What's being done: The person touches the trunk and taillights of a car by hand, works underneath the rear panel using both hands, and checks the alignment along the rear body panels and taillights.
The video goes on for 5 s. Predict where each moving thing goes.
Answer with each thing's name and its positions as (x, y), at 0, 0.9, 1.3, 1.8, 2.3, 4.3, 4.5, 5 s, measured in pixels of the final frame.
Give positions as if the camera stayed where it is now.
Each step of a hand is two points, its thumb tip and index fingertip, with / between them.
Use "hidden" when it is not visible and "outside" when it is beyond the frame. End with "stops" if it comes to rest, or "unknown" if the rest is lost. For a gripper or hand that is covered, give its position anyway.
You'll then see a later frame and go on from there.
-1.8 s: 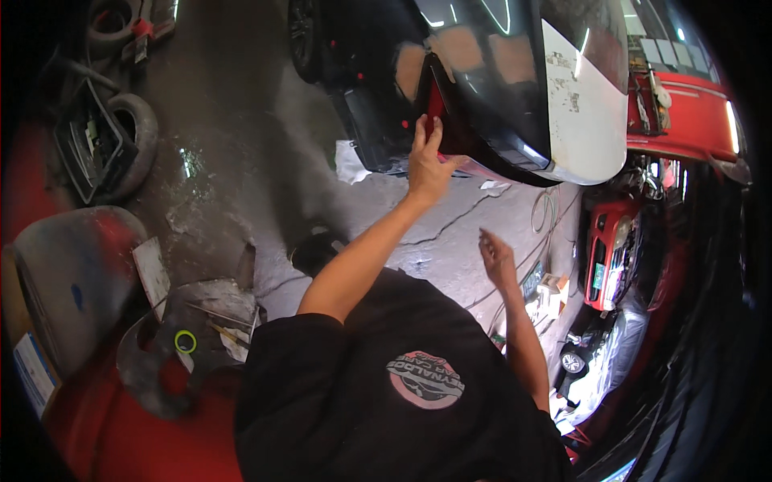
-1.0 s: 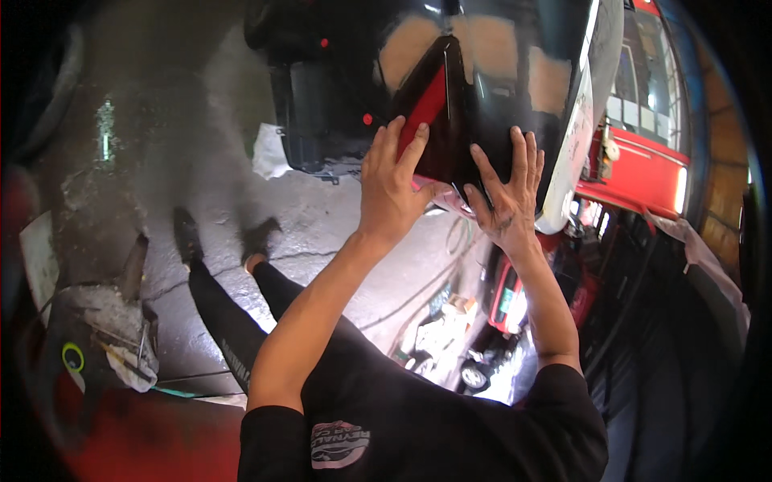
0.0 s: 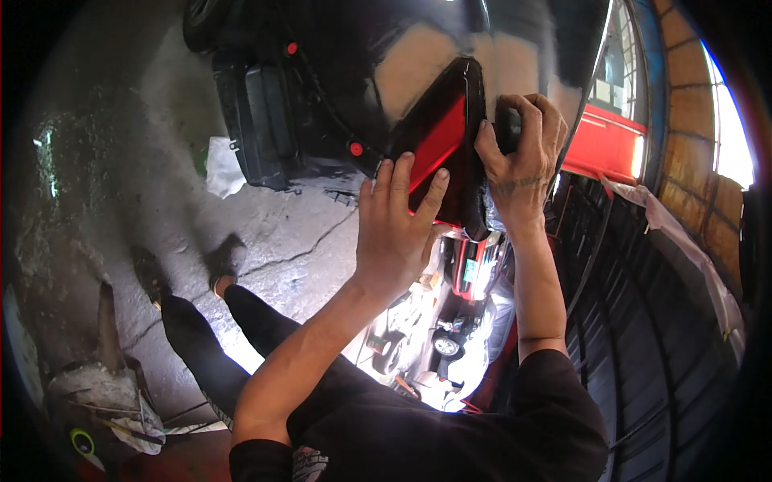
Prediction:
left hand: (439, 228)/(443, 174) (429, 225)/(413, 155) (415, 220)/(401, 134) (422, 215)/(406, 132) (472, 167)/(452, 112) (532, 196)/(534, 194) (540, 156)/(546, 150) (539, 143)/(543, 134)
right hand: (490, 125)/(509, 100) (420, 249)/(403, 232) (424, 245)/(402, 220) (408, 256)/(396, 227) (355, 356)/(356, 330) (438, 236)/(433, 233) (457, 204)/(452, 200) (506, 159)/(504, 153)

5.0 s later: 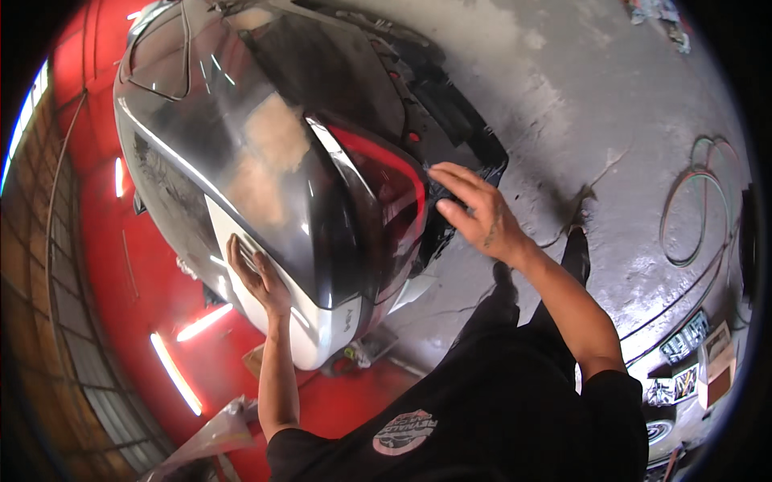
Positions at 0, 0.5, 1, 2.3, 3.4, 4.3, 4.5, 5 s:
left hand: (256, 253)/(235, 238) (252, 259)/(236, 242) (253, 262)/(235, 245) (247, 260)/(234, 244) (250, 254)/(233, 237) (260, 242)/(242, 228) (260, 239)/(241, 226) (390, 323)/(371, 313)
right hand: (445, 204)/(440, 172) (354, 227)/(344, 182) (330, 199)/(326, 162) (379, 350)/(365, 288) (393, 343)/(375, 316) (457, 329)/(448, 313) (526, 304)/(524, 291) (616, 317)/(620, 307)

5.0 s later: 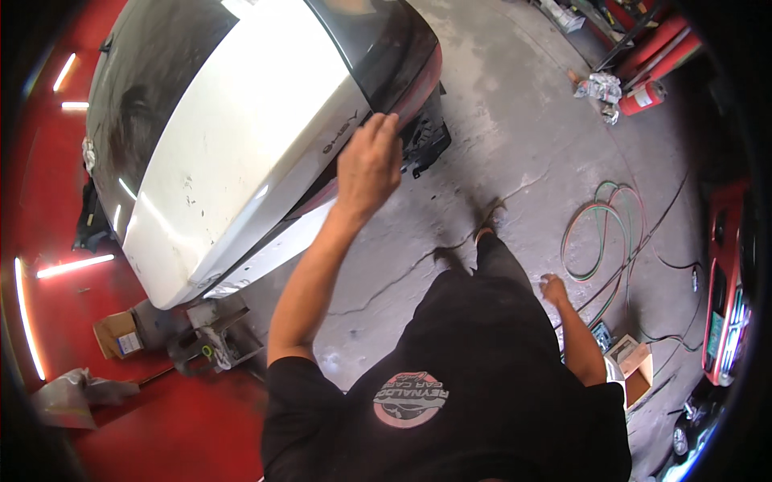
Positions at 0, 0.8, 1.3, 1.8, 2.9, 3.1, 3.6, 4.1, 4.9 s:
left hand: (396, 139)/(391, 110) (410, 159)/(393, 126) (406, 138)/(367, 106) (393, 149)/(355, 123) (337, 117)/(296, 86) (341, 122)/(300, 83) (342, 120)/(302, 78) (338, 117)/(300, 80) (341, 124)/(299, 80)
right hand: (539, 284)/(540, 279) (538, 246)/(535, 240) (552, 222)/(548, 218) (550, 219)/(545, 217) (511, 283)/(515, 266) (508, 285)/(512, 267) (506, 283)/(511, 266) (504, 281)/(509, 264) (505, 275)/(510, 261)

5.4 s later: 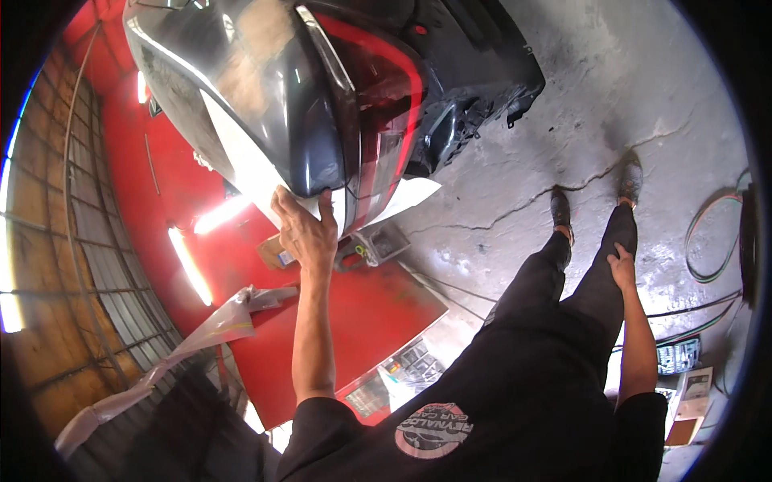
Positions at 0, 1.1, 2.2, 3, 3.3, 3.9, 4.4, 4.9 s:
left hand: (328, 191)/(279, 188) (318, 189)/(287, 176) (339, 180)/(288, 177) (329, 189)/(287, 180) (325, 194)/(284, 181) (319, 204)/(282, 190) stops
right hand: (611, 257)/(617, 242) (631, 254)/(630, 238) (641, 240)/(640, 225) (633, 228)/(632, 213) (574, 188)/(570, 172) (421, 186)/(405, 130) (411, 167)/(384, 118) (402, 133)/(379, 96)

